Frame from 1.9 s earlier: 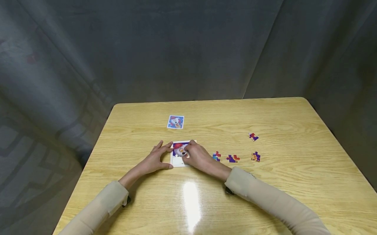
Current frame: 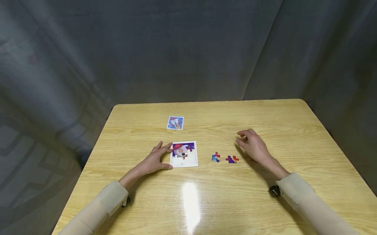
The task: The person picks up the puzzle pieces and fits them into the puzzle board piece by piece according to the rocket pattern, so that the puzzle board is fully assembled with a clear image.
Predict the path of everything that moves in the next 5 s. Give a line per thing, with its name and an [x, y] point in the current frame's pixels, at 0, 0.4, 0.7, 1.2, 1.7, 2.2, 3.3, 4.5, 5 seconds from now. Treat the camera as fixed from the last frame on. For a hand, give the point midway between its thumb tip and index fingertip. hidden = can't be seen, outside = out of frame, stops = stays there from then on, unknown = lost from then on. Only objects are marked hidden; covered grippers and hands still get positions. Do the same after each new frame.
right hand: [240, 138] [258, 138] [258, 139] [256, 139] [254, 139] [255, 139] [254, 141] [253, 141] [251, 143]

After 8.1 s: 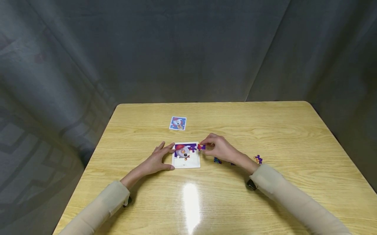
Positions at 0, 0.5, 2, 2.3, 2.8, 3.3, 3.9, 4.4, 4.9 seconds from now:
red and purple puzzle piece: [201, 148] [196, 151] [193, 154] stops
right hand: [203, 150] [198, 155] [194, 156] [194, 155] [194, 155] [197, 155] [208, 151] [223, 154] [221, 159]

